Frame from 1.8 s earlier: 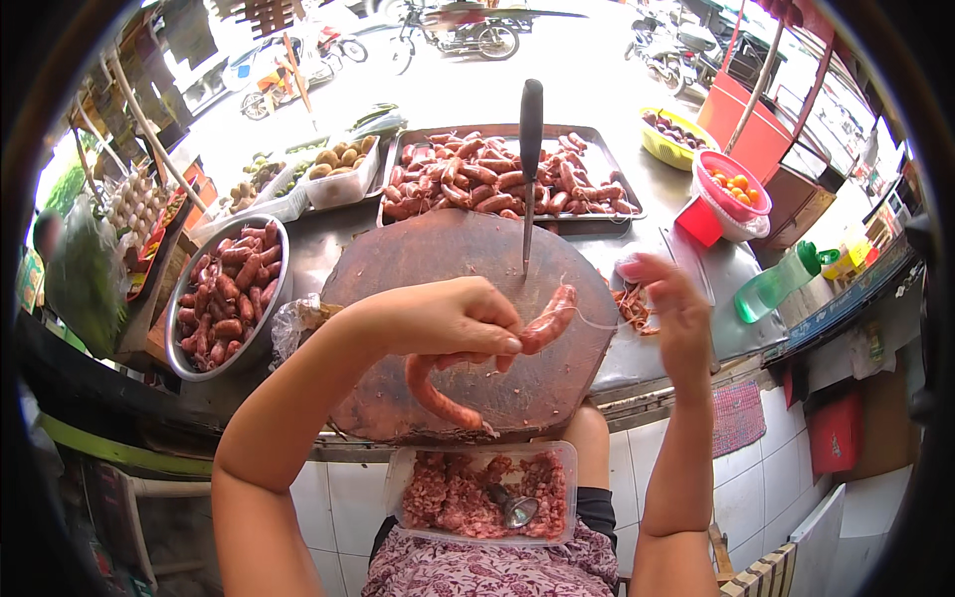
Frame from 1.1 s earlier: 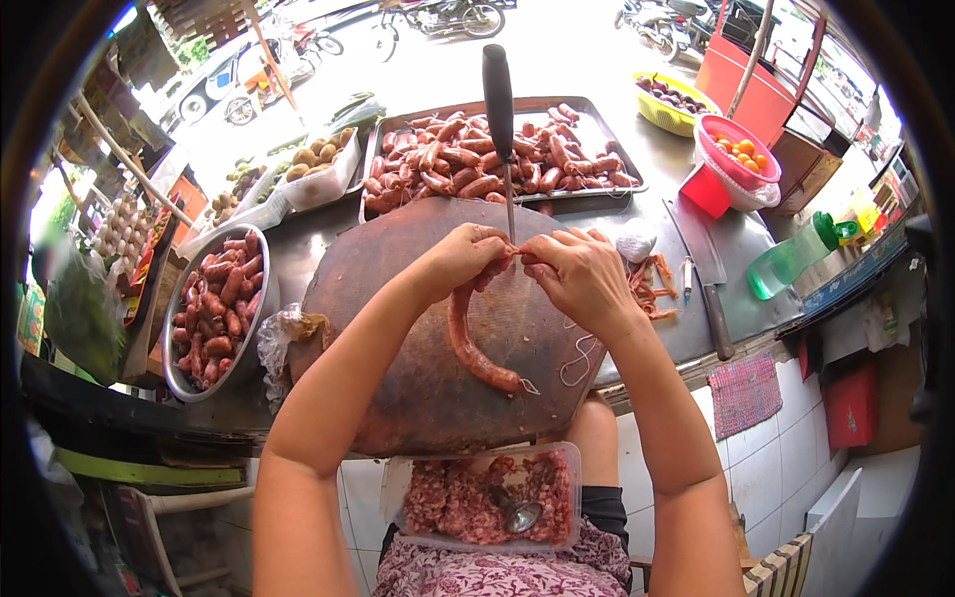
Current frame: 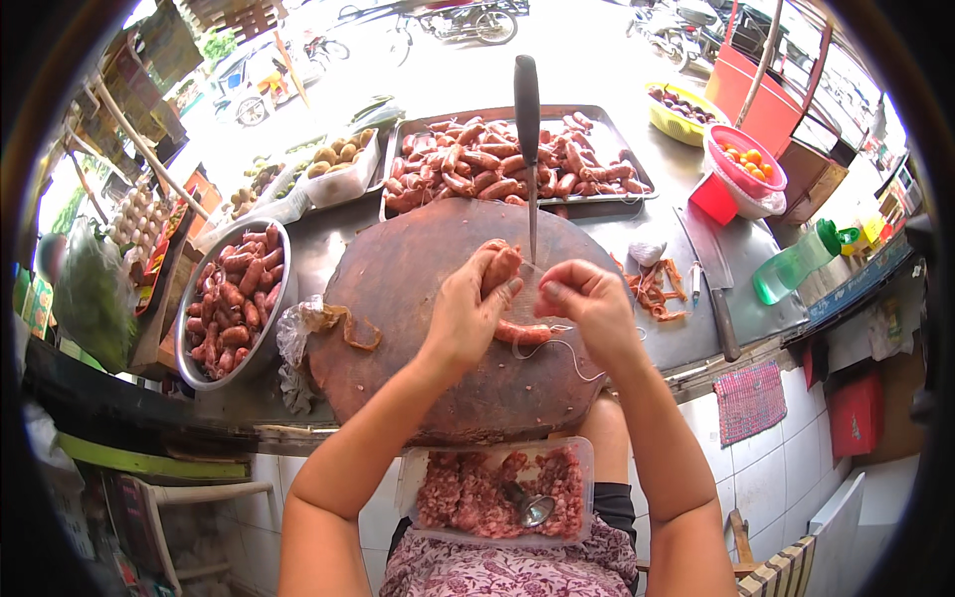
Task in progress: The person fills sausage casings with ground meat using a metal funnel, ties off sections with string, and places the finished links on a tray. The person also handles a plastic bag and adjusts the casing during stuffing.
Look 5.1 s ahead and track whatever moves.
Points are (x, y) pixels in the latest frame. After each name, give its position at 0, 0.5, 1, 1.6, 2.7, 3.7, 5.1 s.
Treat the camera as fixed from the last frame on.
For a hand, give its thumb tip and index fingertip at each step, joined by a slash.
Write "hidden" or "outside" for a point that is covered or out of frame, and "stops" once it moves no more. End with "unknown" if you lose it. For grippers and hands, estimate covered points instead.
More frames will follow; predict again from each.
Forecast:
long curved sausage: (492, 324) (479, 310) stops
short sausage link: (503, 269) (474, 202) hidden hidden hidden hidden hidden
white string: (567, 343) (578, 331) (576, 334) (559, 361) (553, 393) (530, 362) (550, 376)
left hand: (513, 280)/(513, 264) (485, 214)/(476, 201) (489, 195)/(485, 185) (520, 392)/(547, 390) (494, 405)/(506, 420) (454, 369)/(475, 373) (519, 404)/(538, 416)
right hand: (546, 279)/(539, 283) (562, 245)/(563, 248) (562, 245)/(565, 246) (569, 374)/(562, 361) (585, 357)/(583, 344) (530, 405)/(533, 402) (557, 428)/(564, 424)

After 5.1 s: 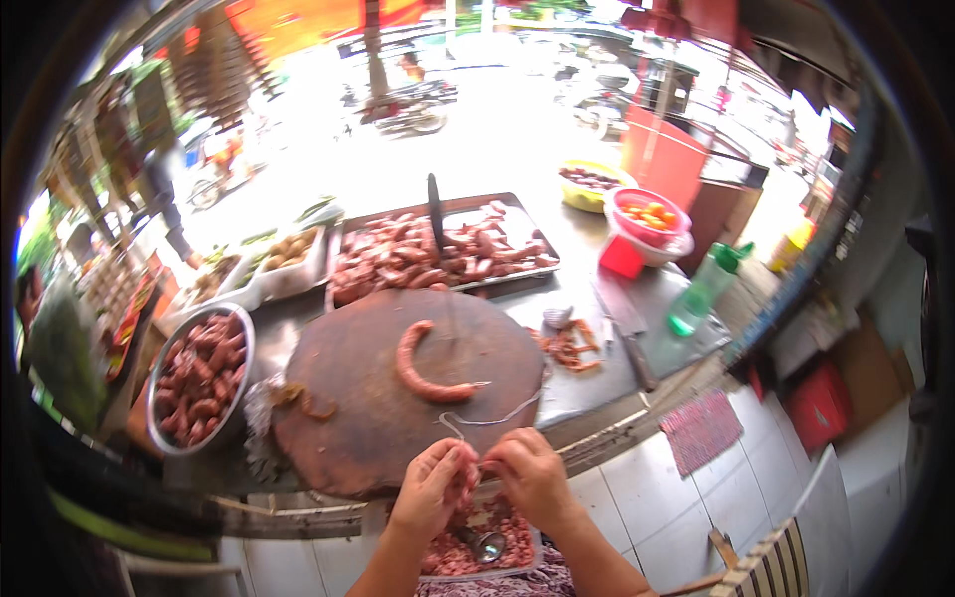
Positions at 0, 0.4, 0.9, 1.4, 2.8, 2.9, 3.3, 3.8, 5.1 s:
long curved sausage: (413, 378) (413, 378) (413, 378) (413, 378) (361, 296) (379, 336) (411, 452) (409, 468) (386, 470)
white string: (475, 422) (513, 419) (525, 428) (458, 464) (488, 413) (479, 403) (466, 433) (498, 435) (454, 436)
left hand: (450, 446)/(469, 456) (444, 471)/(458, 488) (468, 484)/(468, 463) (453, 472)/(452, 466) (383, 317)/(370, 292) (399, 355)/(388, 326) (428, 462)/(433, 439) (433, 453)/(423, 420) (361, 449)/(380, 463)
right hand: (488, 465)/(493, 462) (477, 462)/(481, 458) (461, 474)/(464, 465) (470, 462)/(473, 461) (477, 420)/(470, 388) (470, 410)/(465, 375) (458, 440)/(444, 418) (434, 467)/(431, 460) (514, 412)/(509, 418)

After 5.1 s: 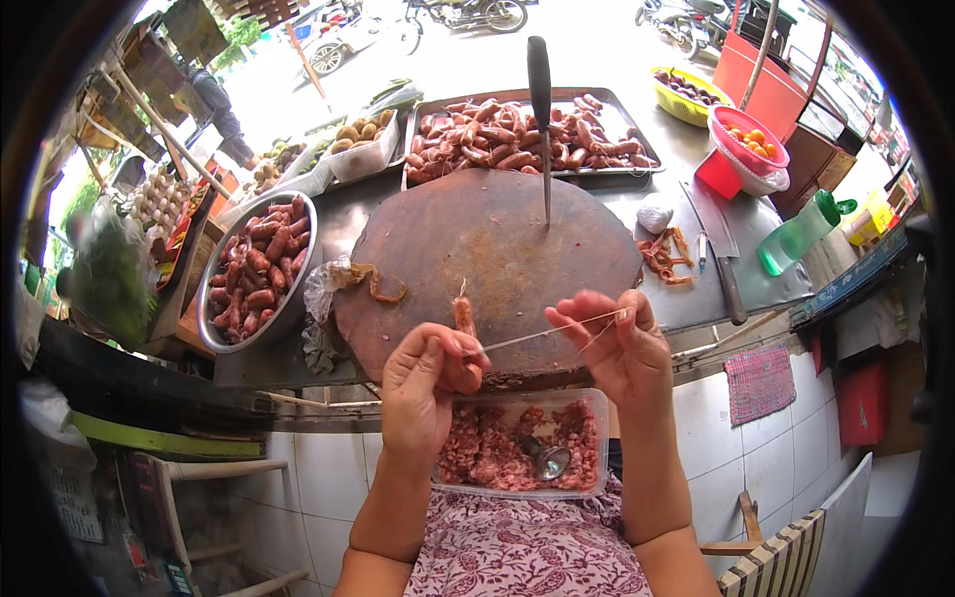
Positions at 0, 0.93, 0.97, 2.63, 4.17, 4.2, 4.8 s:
long curved sausage: (464, 366) (466, 289) (468, 286) (490, 255) (490, 255) (490, 255) (462, 279)
white string: (549, 331) (567, 219) (563, 215) (511, 309) (536, 376) (534, 379) (577, 353)
left hand: (436, 339)/(457, 356) (514, 218)/(516, 220) (518, 210)/(521, 210) (442, 337)/(487, 349) (522, 345)/(526, 340) (512, 325)/(517, 335) (468, 240)/(474, 264)
right hand: (622, 312)/(615, 318) (615, 220)/(610, 222) (614, 219)/(610, 219) (538, 361)/(545, 358) (547, 386)/(531, 379) (544, 396)/(525, 387) (562, 363)/(558, 314)

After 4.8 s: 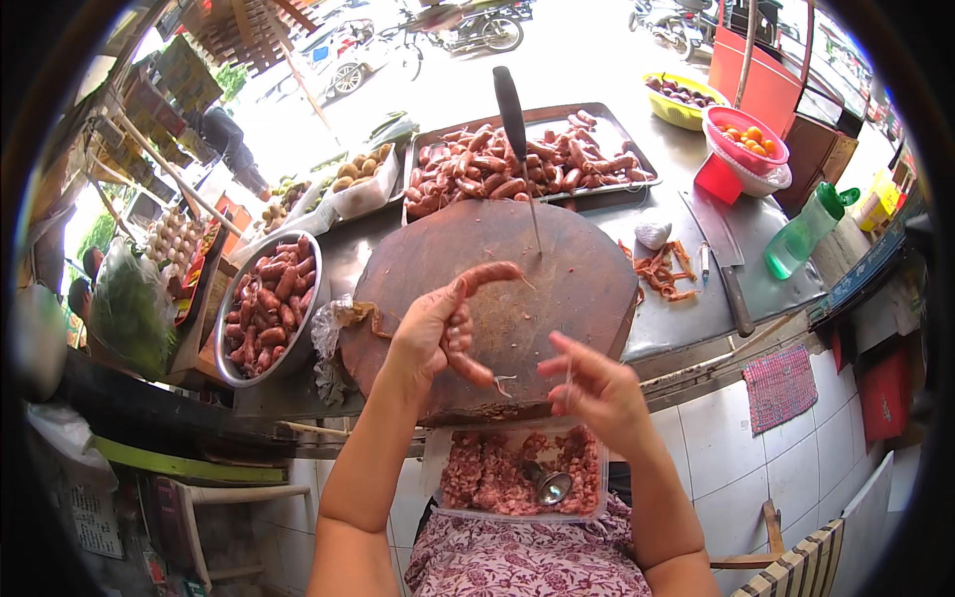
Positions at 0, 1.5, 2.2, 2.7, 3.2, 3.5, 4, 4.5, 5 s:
long curved sausage: (452, 316) (509, 410) (493, 381) (497, 395) (478, 269) (471, 235) (468, 284) stops
white string: (569, 382) (577, 378) (561, 371) (593, 381) (553, 274) (553, 217) (554, 349) (562, 340) (547, 392)
left hand: (459, 277)/(467, 299) (530, 406)/(517, 412) (504, 383)/(489, 391) (497, 377)/(488, 391) (492, 263)/(476, 280) (507, 222)/(499, 231) (540, 358)/(534, 342) (494, 372)/(526, 359) (532, 396)/(543, 399)
right hand: (554, 393)/(549, 345) (557, 388)/(560, 368) (622, 375)/(615, 378) (676, 270)/(666, 285) (591, 277)/(592, 275) (588, 219)/(591, 221) (562, 348)/(564, 343) (532, 388)/(530, 379) (541, 377)/(538, 378)

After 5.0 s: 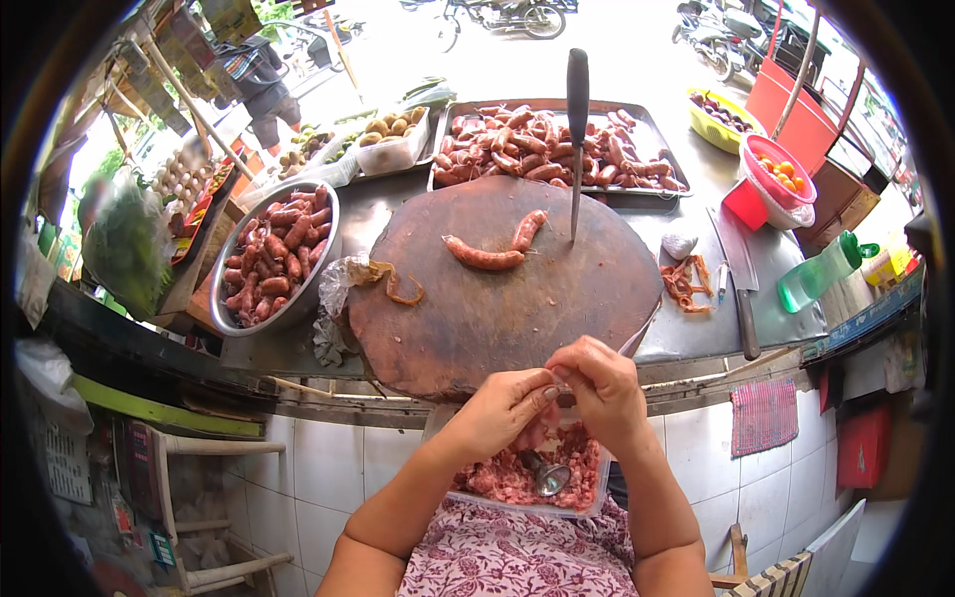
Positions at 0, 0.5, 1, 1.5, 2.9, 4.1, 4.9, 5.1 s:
long curved sausage: (500, 260) (500, 260) (500, 260) (494, 255) (485, 354) (489, 336) (490, 357) (490, 357)
white string: (567, 382) (577, 368) (548, 366) (545, 416) (553, 388) (681, 314) (623, 324) (596, 319)
small white syringe with needle: (722, 279) (722, 279) (722, 279) (722, 279) (722, 279) (723, 282) (620, 295) (487, 332)
left hand: (551, 384)/(559, 389) (564, 394)/(568, 365) (548, 385)/(551, 364) (541, 289)/(520, 287) (453, 298)/(458, 324) (504, 355)/(497, 348) (428, 354)/(424, 320) (429, 353)/(429, 327)
right hand: (564, 367)/(561, 367) (580, 375)/(589, 384) (570, 380)/(578, 385) (544, 437)/(529, 420) (534, 396)/(539, 351) (711, 301)/(718, 293) (615, 311)/(615, 291) (497, 344)/(488, 329)

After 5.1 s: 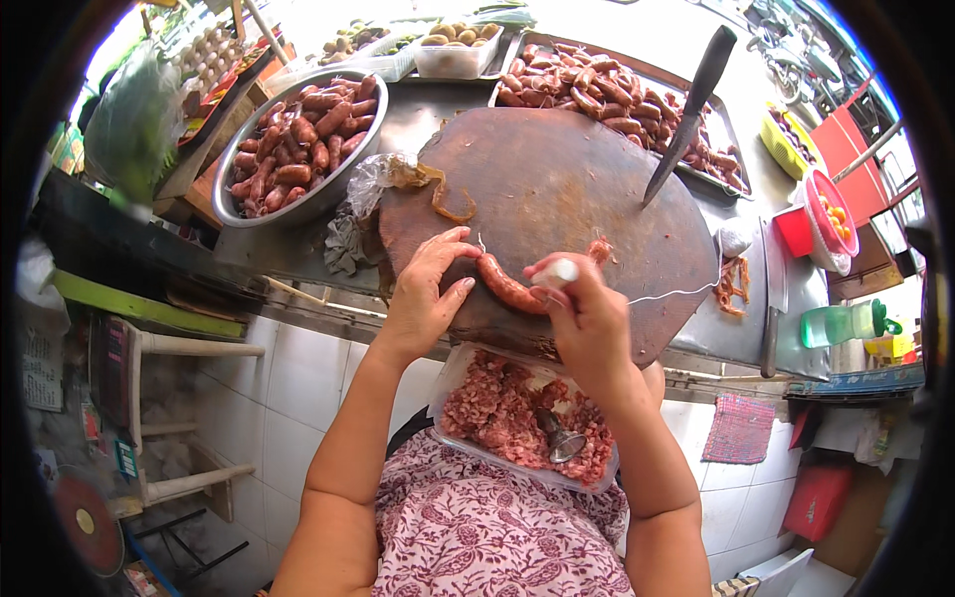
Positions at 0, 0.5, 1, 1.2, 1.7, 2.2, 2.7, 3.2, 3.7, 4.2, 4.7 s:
long curved sausage: (530, 300) (530, 300) (530, 300) (530, 300) (530, 300) (544, 281) (523, 249) (529, 285) (562, 306) (572, 323) (557, 332)
white string: (667, 294) (642, 267) (658, 262) (654, 265) (652, 269) (660, 279) (695, 275) (667, 320) (690, 289) (678, 313) (668, 335)
small white syringe with needle: (554, 275) (517, 224) (587, 268) (581, 286) (585, 307) (750, 279) (744, 291) stops
left hand: (467, 282)/(474, 252) (469, 281)/(477, 255) (470, 282)/(478, 259) (468, 282)/(477, 259) (465, 280)/(473, 259) (571, 328)/(564, 294) (534, 243)/(533, 257) (505, 253)/(528, 269) (566, 346)/(581, 326) (558, 345)/(572, 363) (558, 337)/(535, 336)
right hand: (554, 289)/(549, 271) (515, 253)/(517, 237) (582, 281)/(579, 265) (587, 293)/(581, 278) (593, 310)/(584, 287) (733, 282)/(732, 277) (719, 300)/(724, 277) (576, 344)/(575, 301) (648, 303)/(623, 304) (635, 354)/(636, 293) (618, 369)/(622, 344)

